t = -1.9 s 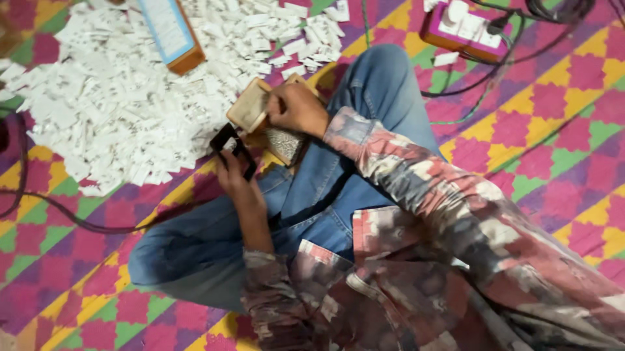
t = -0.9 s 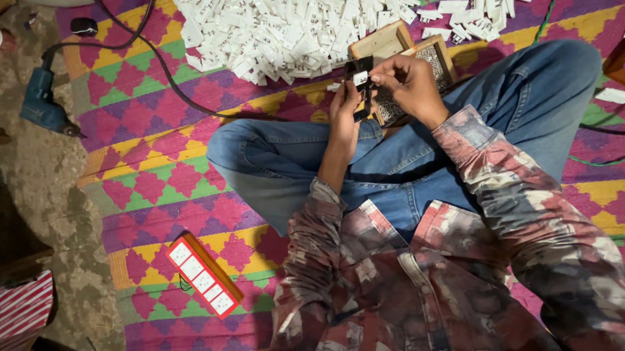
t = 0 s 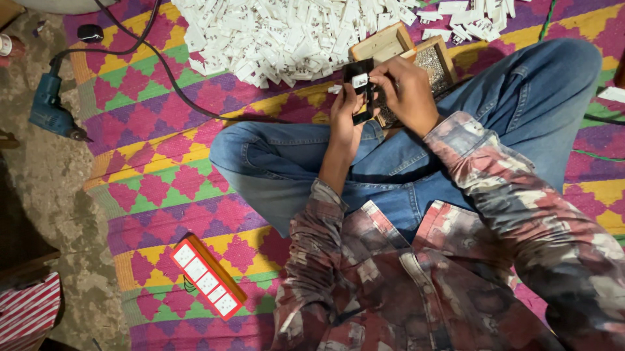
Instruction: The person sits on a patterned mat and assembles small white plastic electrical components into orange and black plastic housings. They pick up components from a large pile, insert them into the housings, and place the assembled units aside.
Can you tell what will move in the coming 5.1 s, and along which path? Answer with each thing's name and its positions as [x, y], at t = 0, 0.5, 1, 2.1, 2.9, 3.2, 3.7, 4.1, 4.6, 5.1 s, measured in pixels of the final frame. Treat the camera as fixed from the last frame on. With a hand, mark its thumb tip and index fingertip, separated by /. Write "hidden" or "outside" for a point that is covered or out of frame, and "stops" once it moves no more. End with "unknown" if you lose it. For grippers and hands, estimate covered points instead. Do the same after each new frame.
left hand: [348, 86]/[364, 83] [343, 85]/[357, 81] [350, 89]/[360, 81] [358, 87]/[357, 74] [350, 85]/[359, 79] [351, 86]/[358, 74] [364, 85]/[361, 74] [373, 89]/[359, 72] [369, 87]/[356, 71] [363, 84]/[355, 71]

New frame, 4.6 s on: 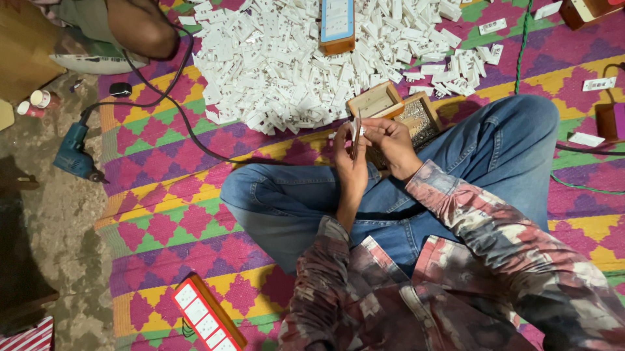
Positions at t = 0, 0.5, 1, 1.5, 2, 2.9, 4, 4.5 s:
right hand: [366, 129]/[361, 123] [362, 128]/[360, 124] [363, 126]/[361, 127] [370, 124]/[366, 126] [371, 126]/[366, 127] [367, 125]/[370, 120] [368, 121]/[359, 129] [374, 119]/[369, 124]

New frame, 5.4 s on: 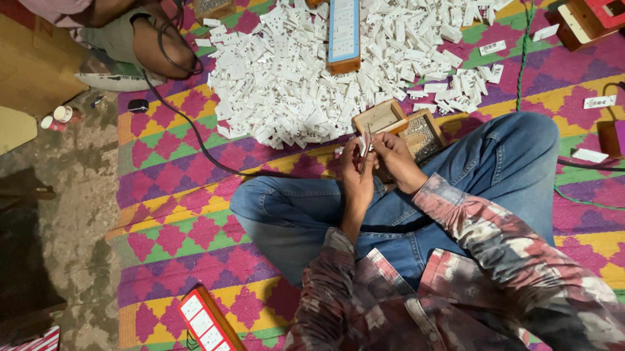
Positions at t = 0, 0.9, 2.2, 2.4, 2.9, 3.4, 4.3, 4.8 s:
orange and black faceplate with white switch: [365, 145] [366, 144] [369, 143] [367, 142] [355, 140] [352, 139] [365, 143] [370, 143]
left hand: [373, 154]/[361, 140] [369, 152]/[359, 137] [371, 151]/[365, 138] [369, 150]/[361, 137] [353, 147]/[353, 136] [350, 146]/[350, 135] [365, 150]/[363, 138] [371, 152]/[363, 137]
right hand: [371, 137]/[366, 146] [374, 140]/[377, 130] [377, 133]/[366, 140] [376, 138]/[380, 133] [372, 145]/[369, 132] [367, 153]/[360, 135] [372, 142]/[375, 136] [380, 131]/[375, 140]

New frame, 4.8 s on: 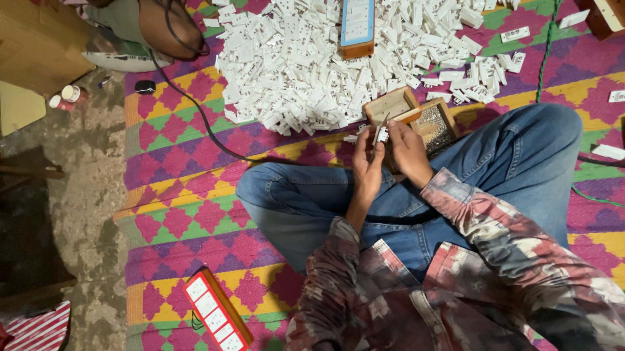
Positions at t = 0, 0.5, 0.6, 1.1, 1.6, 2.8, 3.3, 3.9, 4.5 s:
orange and black faceplate with white switch: [381, 134] [374, 134] [374, 134] [374, 136] [374, 136] [375, 137] [375, 135] [370, 136] [368, 135]
left hand: [381, 143]/[374, 127] [376, 141]/[370, 130] [377, 141]/[369, 130] [376, 141]/[367, 127] [381, 143]/[373, 130] [381, 144]/[372, 131] [381, 145]/[372, 131] [373, 146]/[363, 131] [370, 146]/[361, 133]
right hand: [392, 122]/[386, 131] [384, 134]/[386, 124] [383, 134]/[385, 124] [383, 133]/[384, 125] [383, 130]/[381, 132] [385, 138]/[389, 124] [383, 142]/[387, 126] [388, 129]/[389, 121] [386, 142]/[380, 130]

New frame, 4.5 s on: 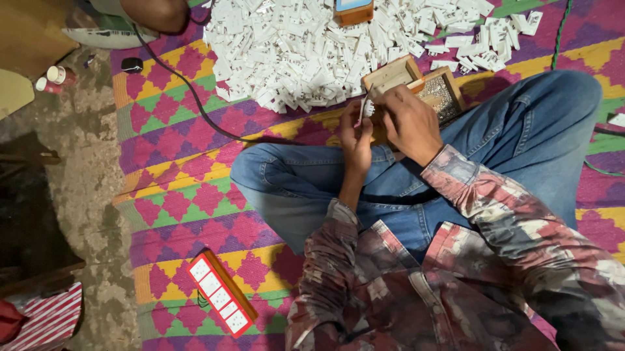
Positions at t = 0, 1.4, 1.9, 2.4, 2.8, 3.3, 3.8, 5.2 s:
orange and black faceplate with white switch: [366, 107] [369, 113] [375, 115] [372, 114] [378, 119] [384, 123] [368, 112] [378, 110]
left hand: [369, 119]/[359, 103] [360, 120]/[363, 106] [378, 126]/[370, 108] [372, 126]/[363, 107] [387, 130]/[371, 108] [395, 136]/[378, 109] [362, 122]/[359, 106] [386, 122]/[372, 99]
right hand: [386, 116]/[379, 102] [382, 110]/[385, 102] [390, 111]/[388, 117] [381, 110]/[386, 104] [384, 110]/[380, 118] [394, 110]/[382, 122] [382, 106]/[380, 104] [388, 105]/[397, 113]

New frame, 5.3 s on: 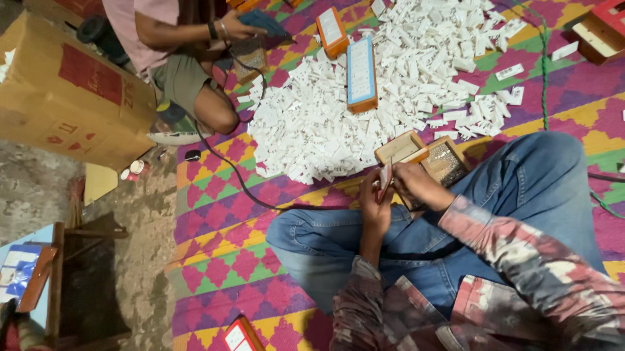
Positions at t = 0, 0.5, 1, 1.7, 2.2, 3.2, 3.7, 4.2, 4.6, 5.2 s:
left hand: [393, 188]/[378, 171] [376, 182]/[374, 170] [384, 182]/[378, 171] [382, 184]/[375, 171] [387, 182]/[378, 170] [383, 182]/[377, 170] [397, 186]/[381, 170] [386, 181]/[378, 171] stops
right hand: [395, 167]/[395, 182] [388, 178]/[387, 167] [391, 173]/[389, 168] [387, 177]/[389, 170] [390, 172]/[387, 170] [390, 176]/[391, 167] [399, 168]/[404, 174] [388, 176]/[389, 168] stops

